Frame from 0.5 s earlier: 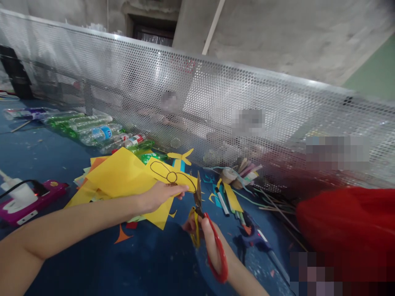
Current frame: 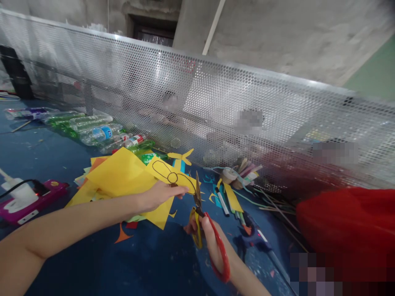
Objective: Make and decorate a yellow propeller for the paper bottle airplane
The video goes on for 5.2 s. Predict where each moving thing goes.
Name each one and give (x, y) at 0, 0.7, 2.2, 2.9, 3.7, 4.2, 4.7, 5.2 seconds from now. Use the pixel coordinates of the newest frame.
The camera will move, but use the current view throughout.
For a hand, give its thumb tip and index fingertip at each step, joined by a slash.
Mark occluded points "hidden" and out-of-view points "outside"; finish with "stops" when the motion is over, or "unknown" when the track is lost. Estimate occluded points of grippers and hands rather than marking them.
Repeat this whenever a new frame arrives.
yellow paper propeller with black outline: (173, 177) (174, 174) (174, 172) (175, 169) (174, 169) (179, 176) stops
left hand: (187, 189)/(184, 197) (187, 189)/(182, 195) (188, 181)/(187, 185) (187, 179)/(181, 187) (185, 174)/(184, 180) (190, 185)/(187, 192) stops
right hand: (201, 214)/(191, 233) (201, 212)/(200, 237) (198, 211)/(200, 236) (197, 211)/(201, 236) (196, 212)/(199, 238) (198, 214)/(191, 239) (198, 213)/(195, 237) (197, 214)/(198, 237)

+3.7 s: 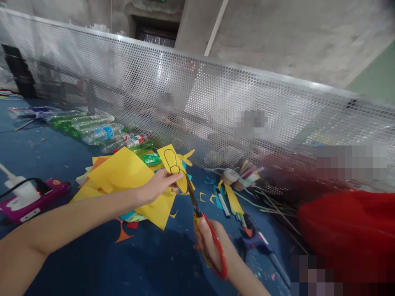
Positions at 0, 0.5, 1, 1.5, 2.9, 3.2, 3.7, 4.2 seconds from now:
yellow paper propeller with black outline: (175, 169) (180, 177) (181, 179) (181, 178) (182, 175) stops
left hand: (186, 174)/(185, 181) (191, 186)/(187, 193) (191, 186)/(191, 192) (190, 186)/(189, 194) (188, 180)/(188, 187) (187, 180)/(185, 187) (185, 177)/(180, 186) (185, 177)/(184, 183)
right hand: (197, 213)/(200, 239) (199, 215)/(192, 239) (199, 214)/(195, 238) (198, 214)/(199, 238) (197, 212)/(202, 237) stops

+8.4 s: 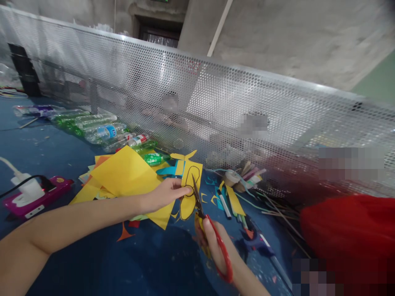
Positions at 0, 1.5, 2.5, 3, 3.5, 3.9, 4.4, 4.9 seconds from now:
yellow paper propeller with black outline: hidden (188, 190) (196, 198) stops
scissors with red and yellow handles: (203, 219) (203, 218) (207, 225) stops
right hand: (201, 214)/(203, 240) (200, 215)/(201, 239) (208, 214)/(194, 235) (207, 213)/(203, 237) stops

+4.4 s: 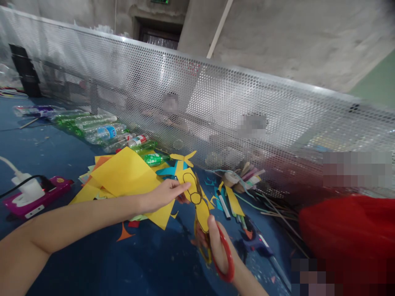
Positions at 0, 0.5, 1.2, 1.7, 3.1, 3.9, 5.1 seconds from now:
yellow paper propeller with black outline: (196, 198) (195, 198) (189, 197) (191, 210) (187, 209) (183, 206) (170, 192)
scissors with red and yellow handles: (207, 227) (206, 225) (203, 220) (204, 220) (204, 220) (204, 219) (203, 216)
left hand: (195, 182)/(189, 198) (196, 182)/(188, 197) (192, 179)/(191, 190) (195, 189)/(190, 199) (196, 189)/(191, 197) (195, 187)/(191, 195) (189, 185)/(186, 187)
right hand: (206, 212)/(204, 241) (204, 211)/(204, 239) (202, 214)/(201, 242) (201, 214)/(195, 237) (203, 212)/(204, 240) (201, 213)/(205, 238) (198, 212)/(207, 237)

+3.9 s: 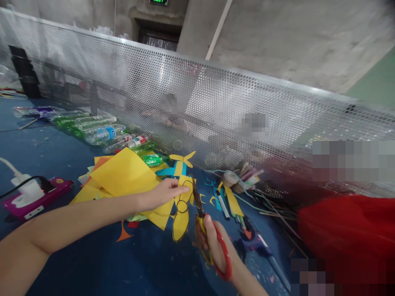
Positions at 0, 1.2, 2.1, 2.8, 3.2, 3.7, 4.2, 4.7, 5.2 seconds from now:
yellow paper propeller with black outline: (182, 206) (169, 192) (176, 180) (173, 186) (174, 189) (175, 193) (175, 192) (173, 187) (174, 189)
left hand: (194, 187)/(190, 196) (188, 186)/(185, 188) (189, 179)/(187, 200) (191, 186)/(187, 197) (194, 190)/(187, 203) (195, 192)/(187, 206) (194, 192)/(185, 208) (190, 189)/(182, 203) (191, 191)/(181, 207)
right hand: (200, 213)/(204, 238) (197, 213)/(206, 237) (213, 216)/(204, 244) (205, 214)/(194, 234) (207, 216)/(193, 235) (209, 217)/(192, 235) (211, 217)/(197, 239) (206, 214)/(199, 239) (207, 214)/(195, 234)

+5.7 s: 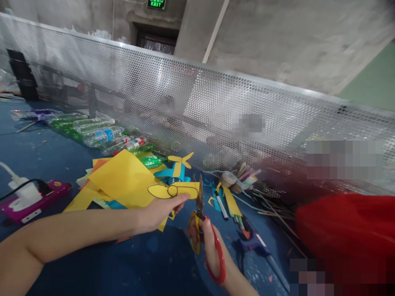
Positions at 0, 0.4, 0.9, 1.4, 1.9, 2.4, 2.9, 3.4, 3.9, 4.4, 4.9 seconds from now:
yellow paper propeller with black outline: (172, 191) (172, 189) (171, 180) (171, 183) (172, 184) (172, 183) (175, 176) (176, 173) stops
left hand: (189, 193)/(178, 209) (188, 192)/(177, 207) (187, 188)/(179, 202) (190, 187)/(185, 196) (189, 188)/(186, 197) (189, 189)/(187, 197) (190, 187)/(185, 192) (189, 185)/(183, 193) (185, 177)/(183, 189) stops
right hand: (205, 215)/(195, 236) (204, 215)/(199, 240) (200, 215)/(199, 241) (198, 215)/(190, 237) stops

